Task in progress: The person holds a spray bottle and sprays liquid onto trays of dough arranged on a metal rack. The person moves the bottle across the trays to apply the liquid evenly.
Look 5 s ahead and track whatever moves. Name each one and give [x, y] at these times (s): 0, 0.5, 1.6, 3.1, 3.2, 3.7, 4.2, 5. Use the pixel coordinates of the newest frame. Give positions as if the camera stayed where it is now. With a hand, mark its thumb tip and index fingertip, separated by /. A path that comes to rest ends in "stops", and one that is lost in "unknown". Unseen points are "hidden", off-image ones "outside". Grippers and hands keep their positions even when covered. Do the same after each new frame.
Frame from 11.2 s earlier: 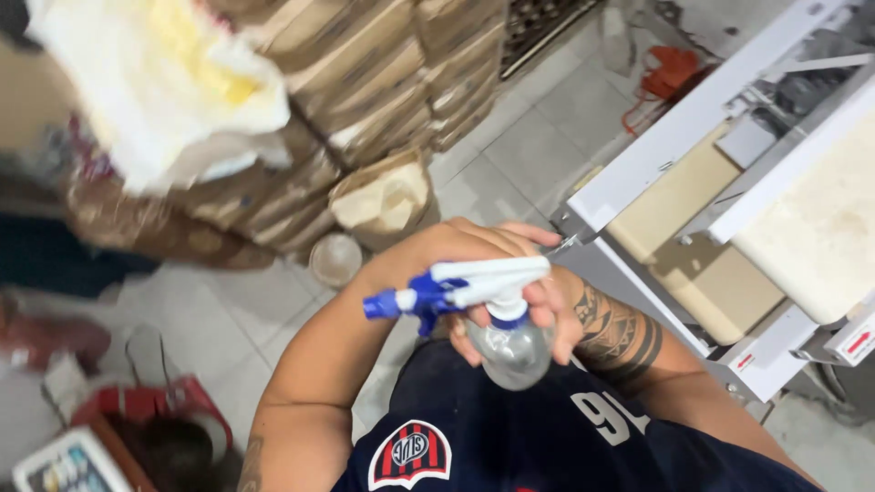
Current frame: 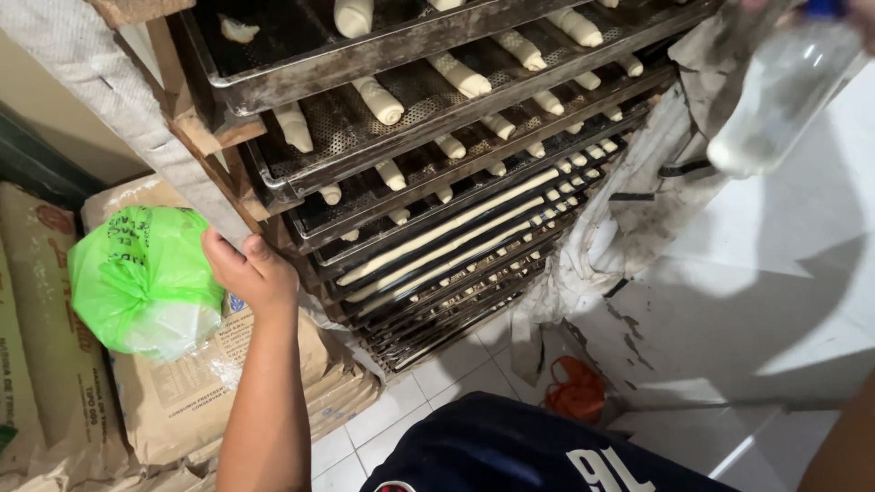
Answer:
clear spray bottle with blue and white trigger head: [782, 85] [715, 139] [561, 195] [674, 176] [661, 181] [651, 186] [609, 218] [527, 262]
right hand: [852, 21]/[841, 29] [709, 57]/[675, 30] [539, 120]/[520, 111] [674, 118]/[667, 112] [665, 126]/[647, 112] [649, 135]/[635, 121] [604, 167]/[581, 164] [500, 226]/[490, 215]

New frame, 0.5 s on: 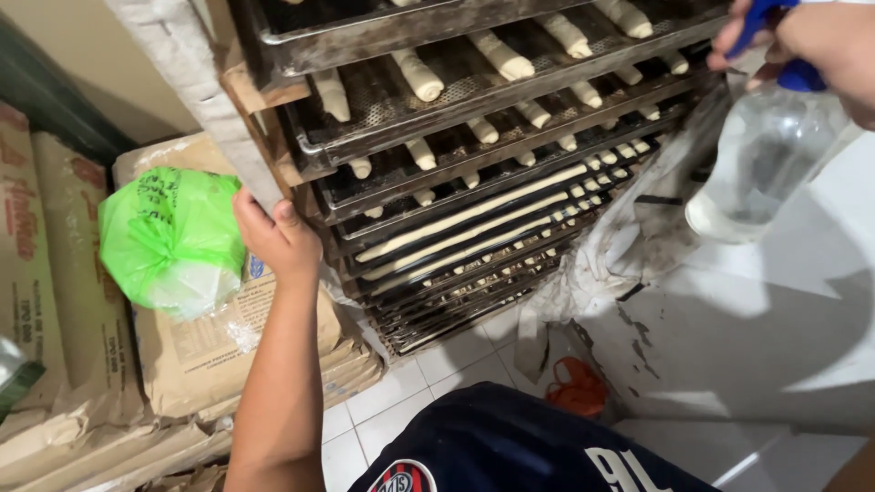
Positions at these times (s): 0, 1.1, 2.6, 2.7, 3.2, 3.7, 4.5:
clear spray bottle with blue and white trigger head: [768, 144] [615, 182] [723, 178] [709, 181] [699, 185] [655, 213] [570, 249]
left hand: [281, 211]/[264, 188] [278, 211]/[259, 181] [281, 208]/[244, 189] [280, 209]/[243, 190] [283, 209]/[260, 189] [282, 207]/[265, 187] [277, 209]/[261, 178]
right hand: [773, 57]/[740, 26] [601, 103]/[583, 92] [730, 118]/[723, 110] [720, 125]/[702, 109] [703, 132]/[690, 117] [655, 161]/[630, 155] [544, 211]/[535, 199]

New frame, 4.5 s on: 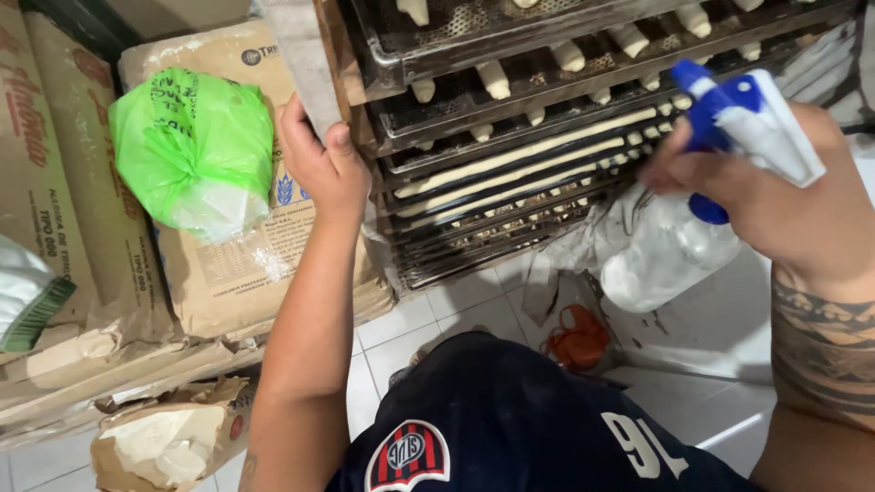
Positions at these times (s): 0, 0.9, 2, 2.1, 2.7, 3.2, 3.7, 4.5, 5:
clear spray bottle with blue and white trigger head: [697, 219] [528, 265] [823, 145] [847, 148] [777, 185] [515, 243] [418, 295] [556, 285] [623, 269]
left hand: [336, 135]/[311, 94] [332, 137]/[301, 94] [321, 143]/[282, 110] [302, 149]/[252, 125] [493, 213]/[487, 186] [547, 259]/[522, 192] [454, 282]/[431, 256] [620, 276]/[591, 244] [695, 265]/[666, 242]
right hand: [672, 168]/[662, 152] [489, 213]/[495, 217] [844, 80]/[874, 70] [856, 90]/outside [781, 140]/[773, 136] [515, 317]/[505, 213] [419, 368]/[425, 288] [518, 357]/[521, 299] [565, 327]/[570, 283]

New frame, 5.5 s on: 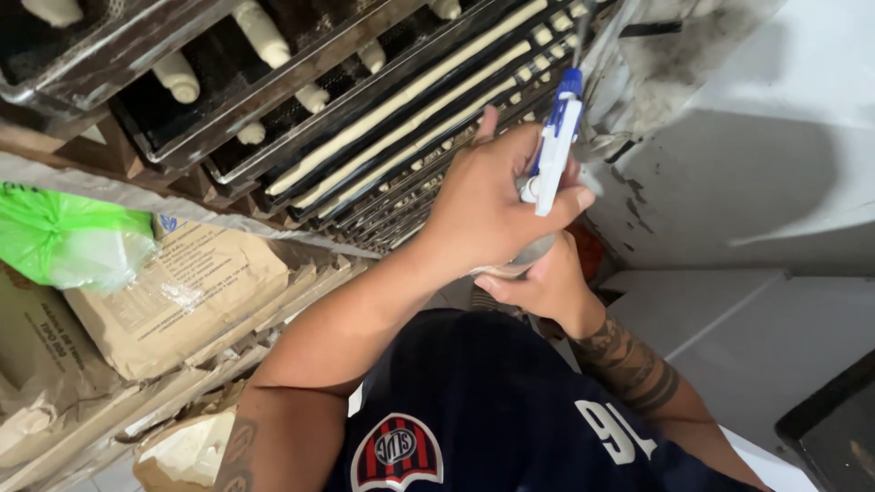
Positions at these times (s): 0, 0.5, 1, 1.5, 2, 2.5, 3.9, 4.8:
clear spray bottle with blue and white trigger head: [541, 191] [543, 195] [505, 205] [434, 233] [360, 283] [324, 316] [471, 223] [567, 195]
left hand: [587, 197]/[566, 174] [580, 202]/[566, 178] [535, 206]/[515, 184] [460, 241]/[437, 210] [374, 277]/[352, 247] [315, 294]/[301, 285] [502, 217]/[482, 190] [600, 196]/[579, 147]
right hand: [483, 271]/[499, 218] [485, 272]/[511, 223] [461, 275]/[480, 227] [413, 305]/[424, 251] [364, 351]/[375, 287] [350, 379]/[357, 308] [439, 291]/[460, 237] [521, 229]/[567, 162]

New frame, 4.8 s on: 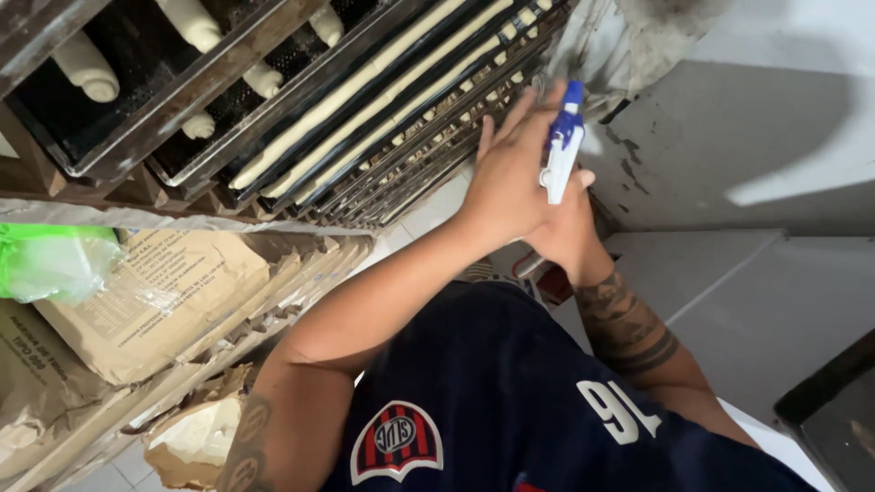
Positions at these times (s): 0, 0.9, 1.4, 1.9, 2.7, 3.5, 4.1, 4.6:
clear spray bottle with blue and white trigger head: [558, 175] [530, 180] [333, 310] [395, 274] [433, 244] [458, 205] [547, 152] [386, 270]
left hand: [594, 177]/[570, 121] [116, 306]/[121, 298] [43, 300]/[41, 294] [84, 294]/[96, 304] [323, 193]/[295, 147] [115, 278]/[129, 289] [123, 271]/[136, 289] [133, 270]/[137, 288]
right hand: [509, 214]/[557, 136] [521, 163]/[522, 144] [309, 300]/[323, 291] [374, 255]/[392, 250] [420, 219]/[422, 198] [445, 184]/[443, 173] [551, 105]/[552, 100] [357, 258]/[364, 247]

